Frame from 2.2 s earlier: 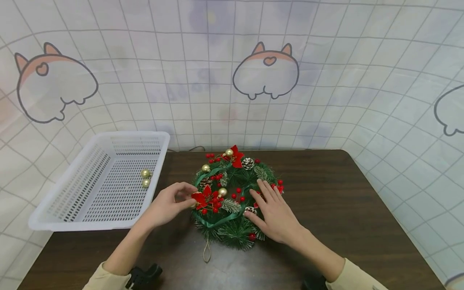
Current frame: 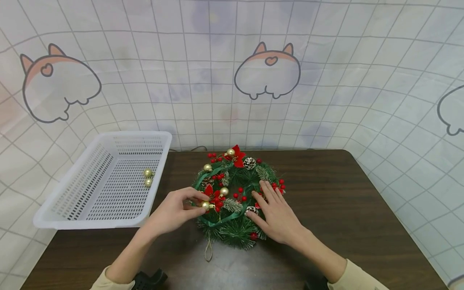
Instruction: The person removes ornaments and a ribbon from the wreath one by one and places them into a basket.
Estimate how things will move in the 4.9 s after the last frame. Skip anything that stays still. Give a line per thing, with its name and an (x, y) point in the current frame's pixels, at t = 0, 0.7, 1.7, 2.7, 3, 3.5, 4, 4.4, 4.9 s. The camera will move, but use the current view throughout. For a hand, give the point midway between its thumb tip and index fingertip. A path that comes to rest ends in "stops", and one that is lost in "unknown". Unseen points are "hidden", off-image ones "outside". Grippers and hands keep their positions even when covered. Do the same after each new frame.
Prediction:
small gold ball ornament: (206, 205) (209, 199) (190, 181) (158, 151) (150, 148) (147, 147) (149, 150) (153, 156) (156, 161)
left hand: (208, 203) (211, 198) (192, 180) (162, 151) (155, 147) (151, 147) (153, 150) (158, 155) (161, 161)

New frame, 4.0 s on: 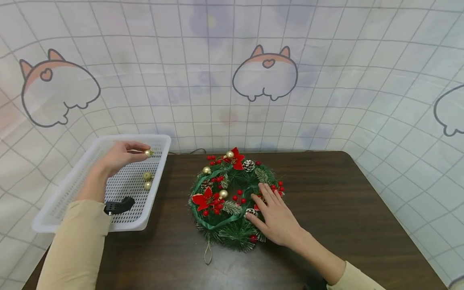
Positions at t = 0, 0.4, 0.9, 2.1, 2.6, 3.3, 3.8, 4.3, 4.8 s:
small gold ball ornament: (148, 153) (152, 159) (155, 164) stops
left hand: (152, 153) (157, 158) (160, 164) (156, 158) (166, 153) (195, 160) (211, 174) (223, 184) (224, 188)

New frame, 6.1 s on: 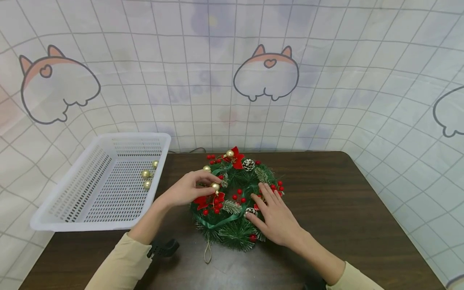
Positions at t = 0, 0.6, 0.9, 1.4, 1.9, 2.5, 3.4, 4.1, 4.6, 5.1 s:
small gold ball ornament: (215, 187) (207, 188) (211, 192) (218, 195) (224, 188) (217, 175) (189, 161) (164, 150) (148, 151) (142, 155)
left hand: (218, 184) (211, 188) (215, 192) (221, 194) (227, 187) (219, 174) (192, 161) (168, 149) (153, 150) (147, 154)

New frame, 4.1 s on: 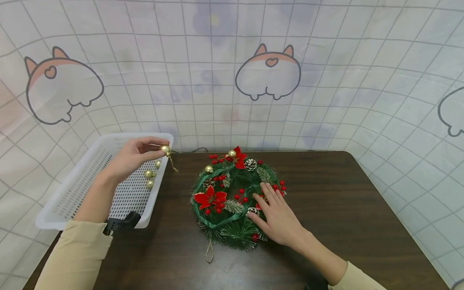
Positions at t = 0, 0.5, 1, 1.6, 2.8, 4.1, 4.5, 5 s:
small gold ball ornament: (165, 150) (150, 151) (144, 154) (144, 162) (149, 171) stops
left hand: (169, 149) (155, 150) (149, 154) (149, 162) (150, 169) (186, 152) (198, 155) (207, 157)

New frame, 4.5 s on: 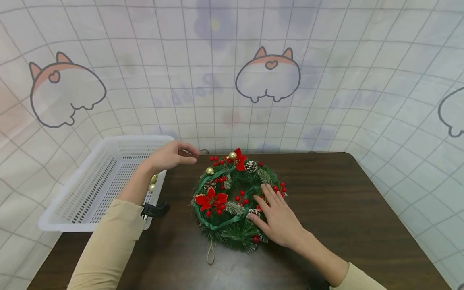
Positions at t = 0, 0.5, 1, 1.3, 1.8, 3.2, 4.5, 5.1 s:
small gold ball ornament: (210, 171) (210, 171) (210, 171) (211, 171) (211, 171) (214, 174) (212, 157) (194, 156)
left hand: (199, 157) (208, 159) (209, 163) (211, 166) (212, 168) (216, 172) (214, 157) (196, 155)

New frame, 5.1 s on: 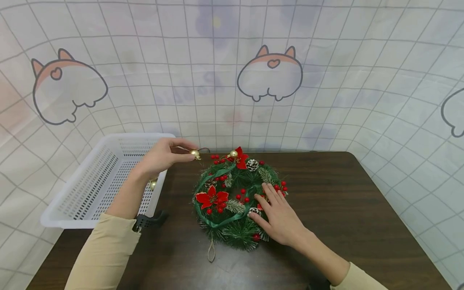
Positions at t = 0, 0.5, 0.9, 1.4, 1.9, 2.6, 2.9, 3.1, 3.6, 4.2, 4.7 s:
small gold ball ornament: (195, 154) (176, 152) (161, 150) (150, 149) (149, 149) (148, 166) (148, 172) (147, 174) (148, 178) (148, 182) (148, 182)
left hand: (198, 153) (179, 152) (166, 151) (155, 150) (154, 150) (153, 166) (153, 171) (153, 174) (153, 177) (152, 174) (157, 161)

